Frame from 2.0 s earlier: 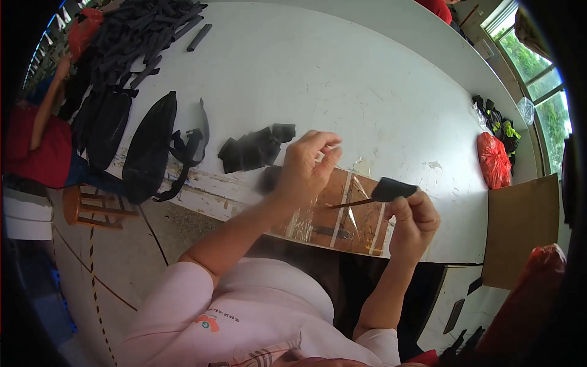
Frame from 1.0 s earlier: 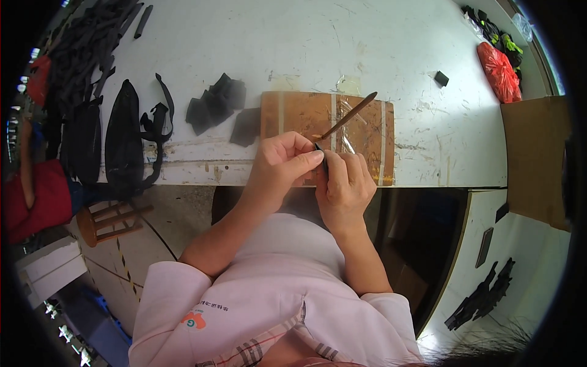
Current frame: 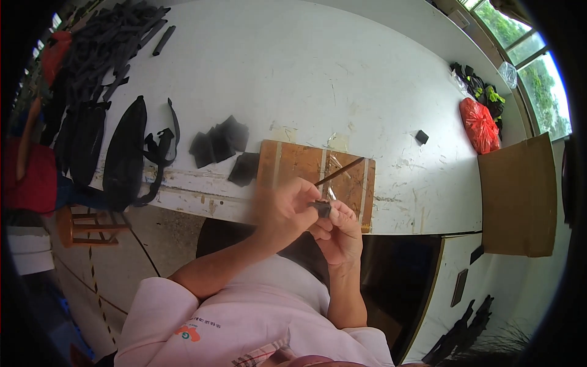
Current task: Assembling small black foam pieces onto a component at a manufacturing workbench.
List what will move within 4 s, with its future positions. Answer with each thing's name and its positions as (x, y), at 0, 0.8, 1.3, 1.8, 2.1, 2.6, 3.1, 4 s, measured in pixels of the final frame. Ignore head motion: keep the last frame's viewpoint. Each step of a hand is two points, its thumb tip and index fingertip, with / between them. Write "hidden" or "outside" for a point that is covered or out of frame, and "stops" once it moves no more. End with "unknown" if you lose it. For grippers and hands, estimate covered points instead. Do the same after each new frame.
small black foam piece: (321, 208) (329, 165) (320, 152) (330, 156) (432, 105) (415, 96) stops
small black foam piece: hidden hidden hidden hidden hidden (277, 179) (304, 207) (310, 202)
left hand: (315, 207)/(317, 197) (337, 155)/(339, 130) (316, 134)/(327, 135) (342, 158)/(343, 148) (261, 148)/(256, 145) (257, 176)/(255, 172) (291, 202)/(295, 200) (296, 198)/(297, 184)
right hand: (335, 206)/(329, 207) (366, 156)/(353, 163) (349, 167)/(361, 158) (352, 170)/(354, 160) (407, 147)/(393, 142) (288, 196)/(288, 191) (311, 197)/(301, 197) (322, 205)/(317, 207)

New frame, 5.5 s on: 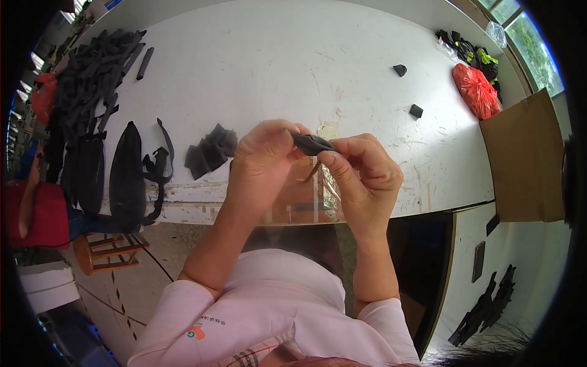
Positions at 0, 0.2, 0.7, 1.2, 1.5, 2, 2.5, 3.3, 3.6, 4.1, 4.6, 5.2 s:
small black foam piece: (312, 144) (317, 155) (445, 98) (431, 127) stops
small black foam piece: hidden hidden (241, 167) (266, 182) (288, 210) (290, 216) (293, 182) (320, 161) (324, 159) (309, 154) (433, 98) (421, 110)
left hand: (282, 135)/(293, 130) (290, 145)/(300, 138) (240, 168)/(232, 156) (266, 191)/(268, 181) (265, 191)/(280, 184) (282, 210)/(284, 207) (280, 189)/(281, 183) (304, 153)/(315, 143) (326, 153)/(334, 137) (285, 145)/(294, 141) (233, 139)/(225, 131) (226, 136)/(224, 137)
right hand: (322, 159)/(332, 150) (323, 159)/(328, 158) (356, 160)/(340, 165) (274, 196)/(278, 187) (300, 198)/(298, 202) (296, 202)/(297, 199) (295, 193)/(299, 189) (334, 140)/(327, 161) (325, 163)/(338, 146) (323, 162)/(328, 156) (365, 151)/(346, 157) (289, 191)/(284, 200)

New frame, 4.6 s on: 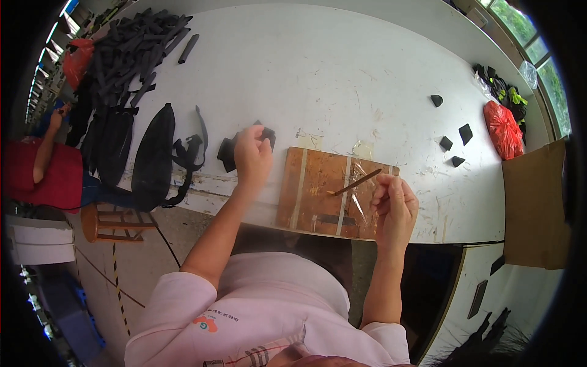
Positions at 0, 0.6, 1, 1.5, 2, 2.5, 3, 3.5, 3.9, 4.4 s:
small black foam piece: (465, 134) (451, 144) stops
small black foam piece: hidden hidden (267, 131) (292, 169) (322, 204) (343, 202) (351, 202) (358, 199) (358, 183) (352, 168)
left hand: (269, 141)/(264, 131) (261, 136)/(260, 136) (261, 127)/(259, 123) (281, 161)/(284, 156) (313, 192)/(316, 190) (335, 206)/(334, 204) (342, 208)/(344, 199) (338, 191)/(351, 174) (349, 177)/(354, 167) (341, 151)/(346, 153)
right hand: (399, 176)/(380, 178) (318, 201)/(311, 209) (303, 192)/(304, 197) (306, 174)/(309, 169) (334, 188)/(330, 190) (338, 214)/(351, 203) (363, 202)/(362, 199) (380, 184)/(367, 197) (370, 170)/(361, 184) (354, 190)/(372, 172)

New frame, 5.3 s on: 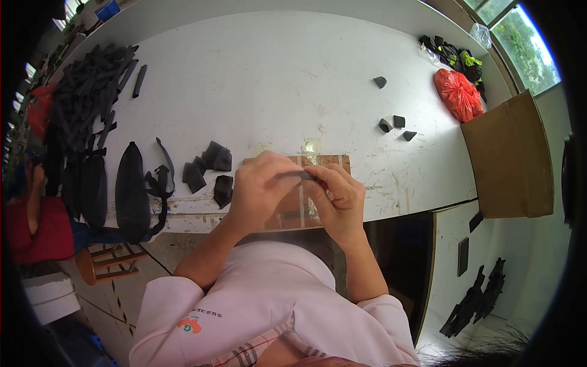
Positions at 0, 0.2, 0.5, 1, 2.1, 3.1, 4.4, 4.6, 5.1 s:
small black foam piece: (295, 175) (299, 179) (307, 177) (297, 177) (371, 145) (381, 127) stops
left hand: (295, 180)/(299, 170) (297, 180)/(299, 173) (300, 177)/(301, 170) (298, 180)/(298, 173) (237, 153)/(232, 147) (221, 148)/(221, 150) (300, 203)/(299, 202) (298, 203)/(299, 205) (298, 200)/(296, 198)
right hand: (307, 184)/(308, 171) (307, 181)/(308, 176) (306, 178)/(307, 175) (308, 181)/(307, 177) (358, 148)/(356, 145) (287, 215)/(289, 215) (307, 191)/(308, 205) (307, 192)/(308, 207) (310, 191)/(310, 198)

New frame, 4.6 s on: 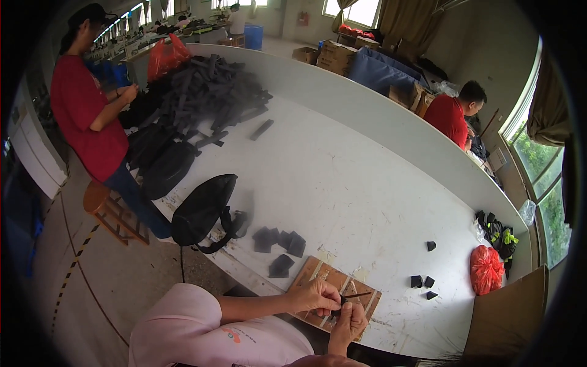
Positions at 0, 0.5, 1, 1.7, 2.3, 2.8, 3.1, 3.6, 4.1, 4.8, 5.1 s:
small black foam piece: (340, 305) (348, 301) (343, 297) (348, 294) (347, 295) (341, 293) (431, 280) (436, 264) stops
left hand: (339, 307)/(338, 308) (341, 305)/(339, 303) (338, 296)/(338, 291) (353, 284)/(360, 280) (353, 291)/(362, 285) (344, 285)/(349, 282) (322, 262)/(325, 256) (295, 240)/(292, 237) (328, 289)/(331, 289) (333, 308)/(332, 307) (333, 302)/(335, 299)
right hand: (349, 303)/(341, 313) (353, 303)/(349, 307) (344, 305)/(346, 302) (374, 287)/(363, 295) (352, 301)/(366, 294) (353, 297)/(357, 296) (413, 292)/(405, 289) (330, 305)/(322, 308) (341, 302)/(340, 299) (342, 309)/(343, 308) (337, 307)/(344, 306)

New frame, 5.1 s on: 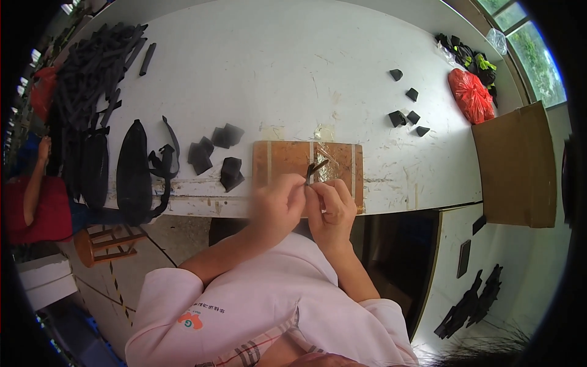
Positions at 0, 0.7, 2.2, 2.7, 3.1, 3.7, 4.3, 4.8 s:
small black foam piece: (310, 174) (309, 185) (309, 169) (335, 180) (324, 184) (403, 122) (380, 102) (380, 102)
small black foam piece: (231, 173) (231, 173) (231, 173) (231, 173) (231, 173) (235, 168) (238, 163) hidden
left hand: (300, 187)/(300, 183) (298, 186)/(299, 175) (292, 161)/(301, 157) (320, 197)/(319, 179) (312, 189)/(312, 183) (246, 173)/(244, 162) (242, 166)/(232, 164) (239, 160)/(231, 157)
right hand: (309, 191)/(315, 187) (316, 192)/(318, 199) (322, 172)/(326, 171) (344, 186)/(337, 192) (324, 198)/(335, 193) (405, 135)/(399, 133) (297, 198)/(297, 196) (292, 201)/(293, 199)

